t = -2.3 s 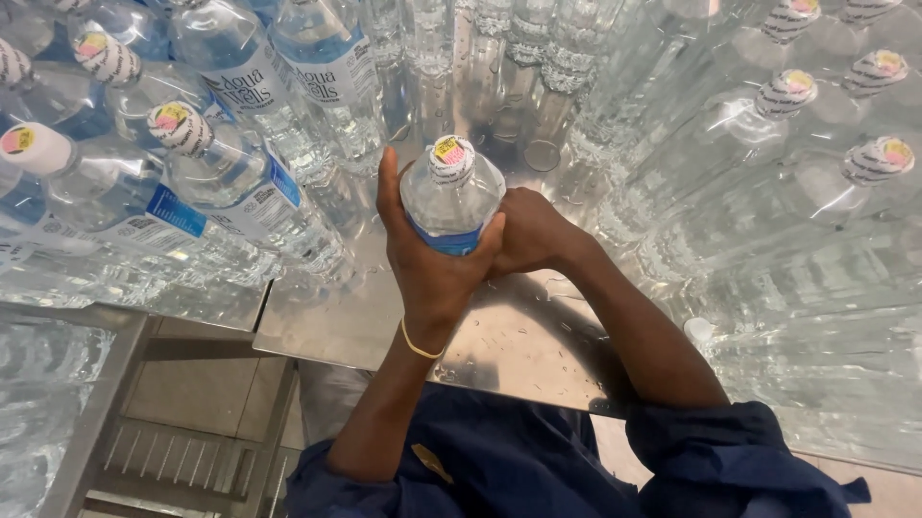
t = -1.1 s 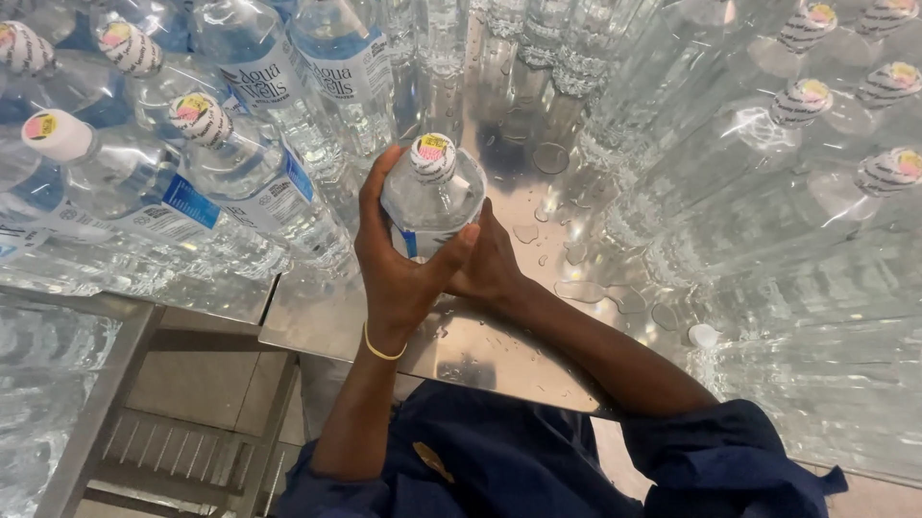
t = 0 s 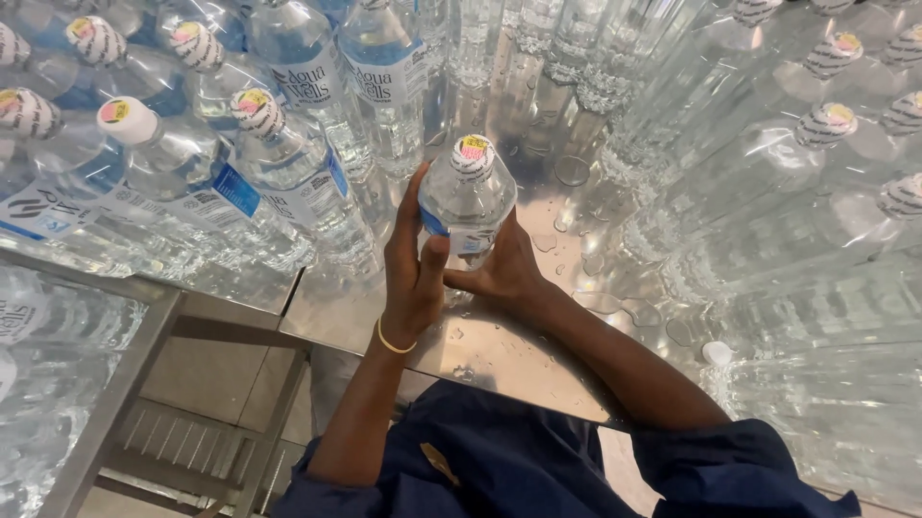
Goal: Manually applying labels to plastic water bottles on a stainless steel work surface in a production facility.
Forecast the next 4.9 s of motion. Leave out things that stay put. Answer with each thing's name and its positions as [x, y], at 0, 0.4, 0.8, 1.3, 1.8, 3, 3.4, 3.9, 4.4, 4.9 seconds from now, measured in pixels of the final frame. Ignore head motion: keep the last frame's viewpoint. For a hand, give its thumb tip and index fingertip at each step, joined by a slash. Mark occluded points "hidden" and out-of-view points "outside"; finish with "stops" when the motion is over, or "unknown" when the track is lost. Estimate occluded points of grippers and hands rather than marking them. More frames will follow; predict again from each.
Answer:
clear plastic water bottle: [467, 209] [470, 207] [473, 200] [475, 201] [465, 205] [454, 210] [447, 205] [467, 204] [473, 204] [476, 198]
left hand: [438, 244]/[421, 169] [457, 251]/[425, 163] [460, 251]/[463, 219] [464, 228]/[442, 230] [479, 255]/[416, 165] [416, 202]/[446, 147] [446, 252]/[403, 131] [472, 246]/[451, 158] [452, 238]/[439, 138] [478, 241]/[431, 162]
right hand: [427, 267]/[482, 197] [429, 265]/[484, 194] [435, 257]/[485, 193] [438, 241]/[496, 191] [429, 262]/[488, 205] [491, 223]/[505, 208] [481, 228]/[490, 224] [504, 231]/[508, 134] [483, 259]/[481, 161] [528, 204]/[489, 155]

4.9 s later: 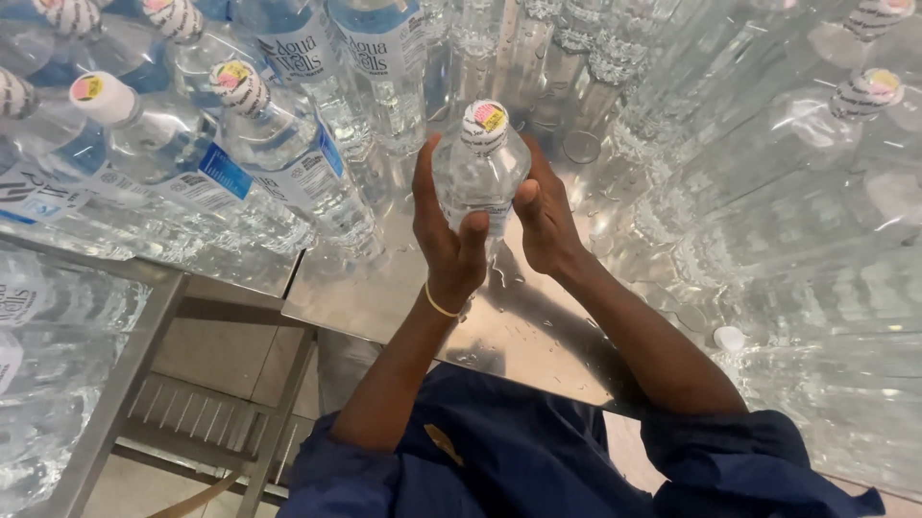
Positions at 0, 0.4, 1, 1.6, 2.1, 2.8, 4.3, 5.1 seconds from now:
clear plastic water bottle: [477, 180] [471, 197] [469, 206] [467, 204] [465, 207] [488, 221] [495, 242] [512, 243]
left hand: [479, 225]/[429, 141] [504, 231]/[432, 151] [503, 243]/[440, 148] [507, 241]/[438, 147] [501, 252]/[433, 143] [542, 258]/[458, 184] [519, 276]/[521, 207] [419, 286]/[403, 206]
right hand: [531, 186]/[491, 132] [514, 228]/[507, 129] [507, 227]/[543, 138] [553, 214]/[515, 122] [587, 190]/[514, 117] [510, 290]/[585, 199] [505, 273]/[533, 215] [490, 297]/[541, 235]

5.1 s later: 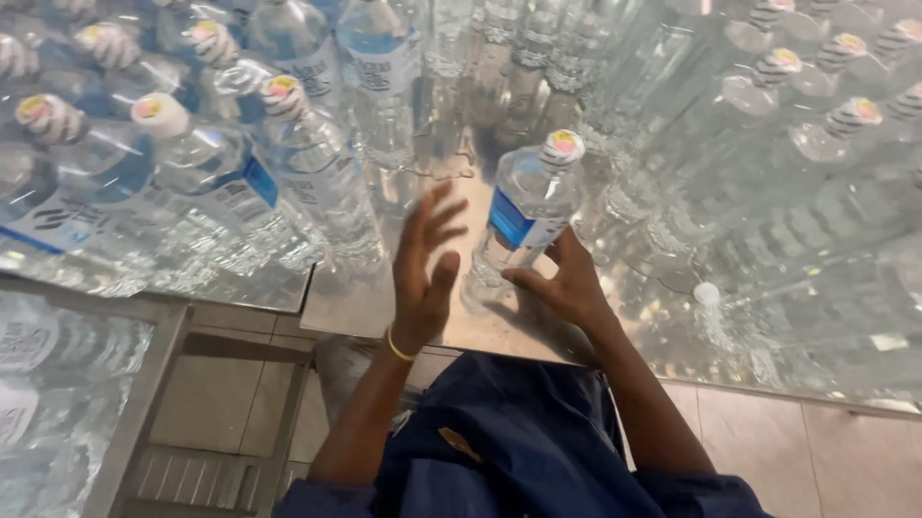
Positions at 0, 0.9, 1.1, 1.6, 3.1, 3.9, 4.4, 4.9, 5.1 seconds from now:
clear plastic water bottle: [527, 211] [370, 108] stops
clear plastic water bottle: hidden hidden [672, 164] [668, 183] [550, 222] stops
blue and white label sleeve: hidden hidden hidden hidden outside [658, 15] [649, 43] [622, 56] [629, 30]
left hand: [453, 257]/[430, 190] [447, 308]/[463, 295] [460, 313]/[470, 302] [467, 315]/[478, 306] [544, 247]/[534, 211] [632, 21]/[593, 11] [624, 20]/[605, 15] [591, 25]/[587, 27] [579, 10]/[583, 6]
right hand: [502, 276]/[537, 217] [430, 242]/[435, 186] [623, 185]/[698, 154] [637, 171]/[731, 160] outside [653, 30]/[645, 27] [653, 48]/[645, 58] [688, 38]/[659, 37] [704, 16]/[684, 38]

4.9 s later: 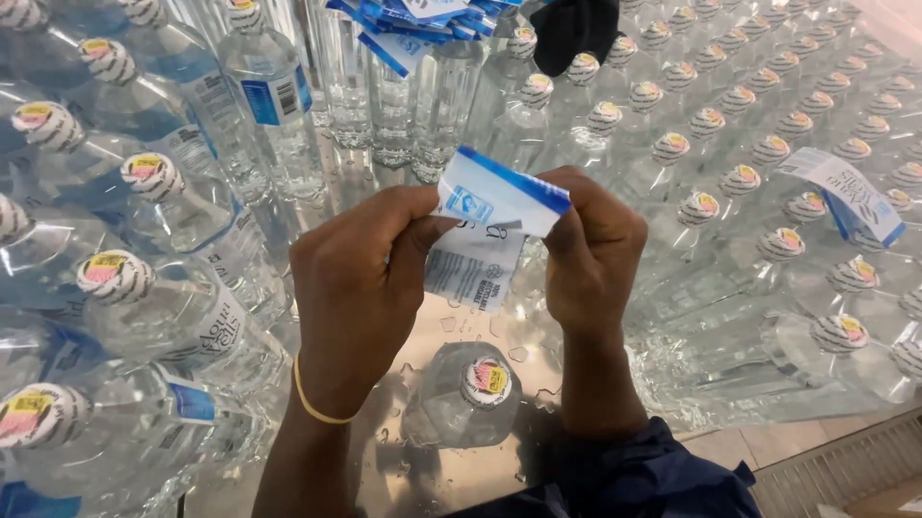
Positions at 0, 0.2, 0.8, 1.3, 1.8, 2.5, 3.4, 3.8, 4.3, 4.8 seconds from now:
blue and white label sleeve: [490, 227] [488, 202] [508, 205] [552, 208] [507, 328] [473, 383] [474, 409] [472, 431] [478, 445] [477, 446]
left hand: [446, 211]/[442, 203] [428, 206]/[431, 190] [479, 257]/[483, 165] [513, 366]/[540, 238] [423, 284]/[440, 251] [457, 410]/[462, 401] [456, 441]/[451, 438] [451, 447]/[436, 457] [395, 397]/[432, 408] [415, 460]/[470, 465]
right hand: [552, 202]/[520, 191] [560, 177]/[545, 187] [583, 180]/[589, 188] [638, 200]/[622, 205] [585, 348]/[575, 344] [534, 399]/[533, 380] [544, 424]/[526, 408] [549, 440]/[524, 428] [542, 399]/[518, 389] [548, 427]/[529, 417]

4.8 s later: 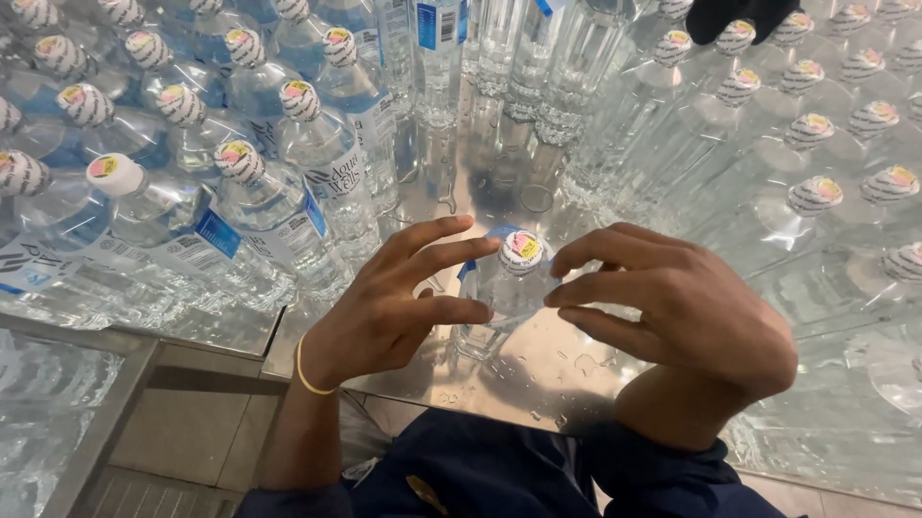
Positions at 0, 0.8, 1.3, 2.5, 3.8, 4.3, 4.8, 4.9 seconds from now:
clear plastic water bottle: [503, 292] [491, 292] [490, 288] [499, 295] [485, 294] stops
blue and white label sleeve: [498, 305] [489, 307] [486, 300] [494, 313] [475, 313] stops
left hand: [447, 292]/[487, 316] [424, 259]/[467, 277] [443, 281]/[477, 308] [446, 237]/[504, 229] [429, 263]/[461, 260] [416, 279]/[445, 286] [429, 275]/[447, 295] [429, 274]/[444, 300]
right hand: [564, 315]/[552, 306] [561, 310]/[543, 299] [537, 332]/[524, 323] [556, 261]/[536, 240] [559, 282]/[537, 258] [554, 292]/[547, 282] [528, 348]/[513, 328] [520, 354]/[505, 334]

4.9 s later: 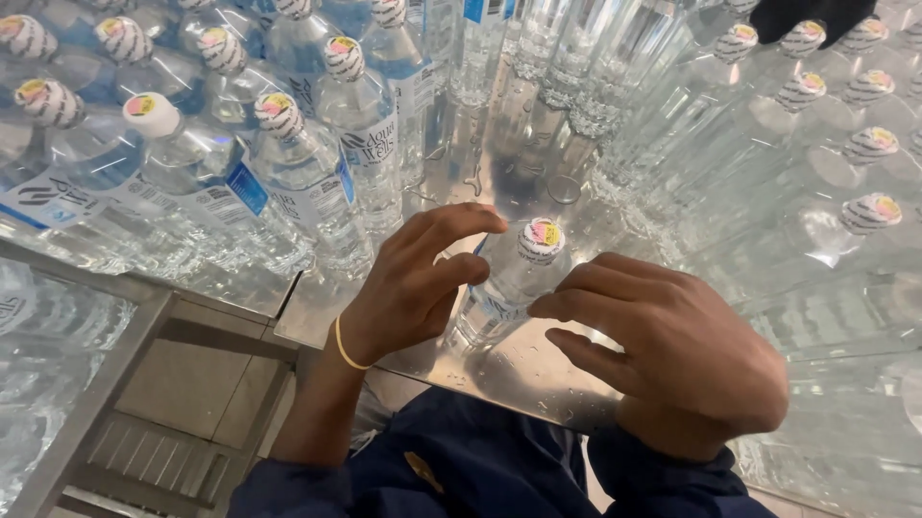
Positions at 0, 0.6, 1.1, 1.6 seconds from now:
left hand: [460, 251]/[473, 280] [444, 255]/[474, 270] [451, 251]/[505, 224] [476, 245]/[515, 205]
right hand: [547, 342]/[533, 321] [567, 321]/[561, 315] [586, 268]/[574, 263] [574, 261]/[577, 265]

